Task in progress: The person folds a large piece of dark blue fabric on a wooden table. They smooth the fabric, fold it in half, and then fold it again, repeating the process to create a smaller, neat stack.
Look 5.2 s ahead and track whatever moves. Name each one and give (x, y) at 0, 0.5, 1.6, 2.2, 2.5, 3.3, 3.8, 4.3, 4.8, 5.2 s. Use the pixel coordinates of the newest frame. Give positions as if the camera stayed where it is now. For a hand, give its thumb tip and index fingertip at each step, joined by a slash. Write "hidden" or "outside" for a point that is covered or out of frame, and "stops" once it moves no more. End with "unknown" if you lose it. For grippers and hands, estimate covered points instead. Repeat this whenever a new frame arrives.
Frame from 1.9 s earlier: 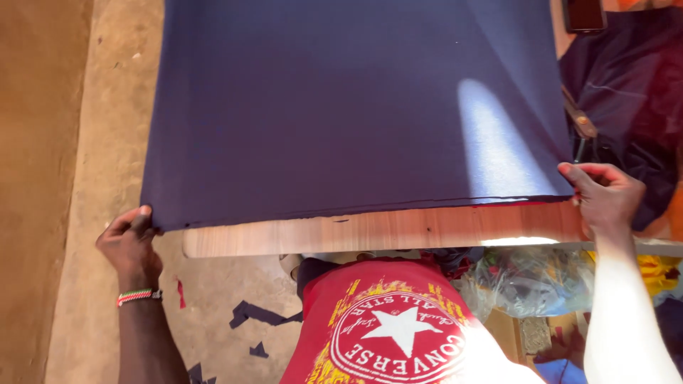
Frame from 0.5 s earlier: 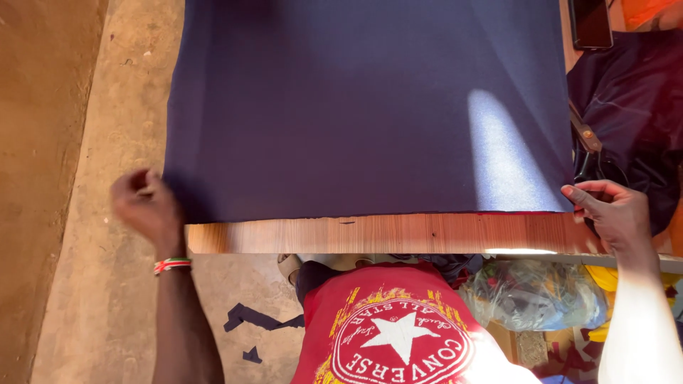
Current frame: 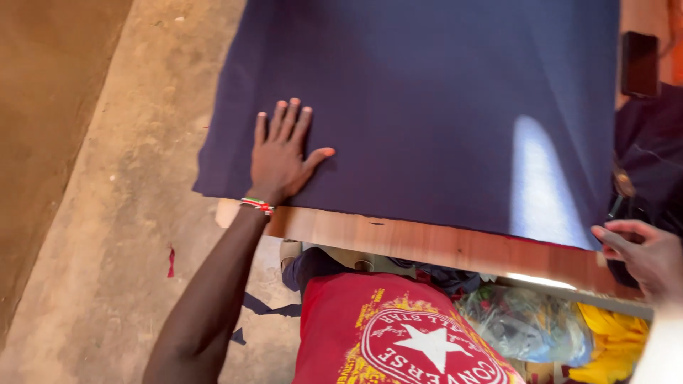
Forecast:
large dark blue fabric: (418, 107) (374, 79) stops
left hand: (330, 150)/(308, 108) (331, 142)/(309, 105) (320, 138)/(314, 103) stops
right hand: (596, 226)/(604, 225) (522, 175)/(554, 147) (326, 144)/(346, 115) stops

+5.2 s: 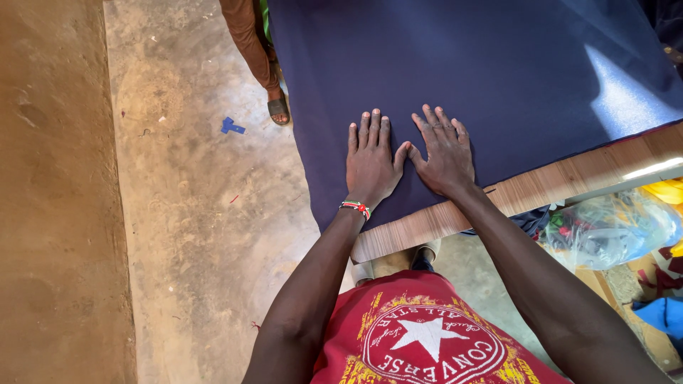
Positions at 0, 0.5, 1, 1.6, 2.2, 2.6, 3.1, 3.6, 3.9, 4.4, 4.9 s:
right hand: (408, 145)/(414, 115) (408, 146)/(414, 115) (420, 162)/(436, 127) (487, 152)/(517, 124) stops

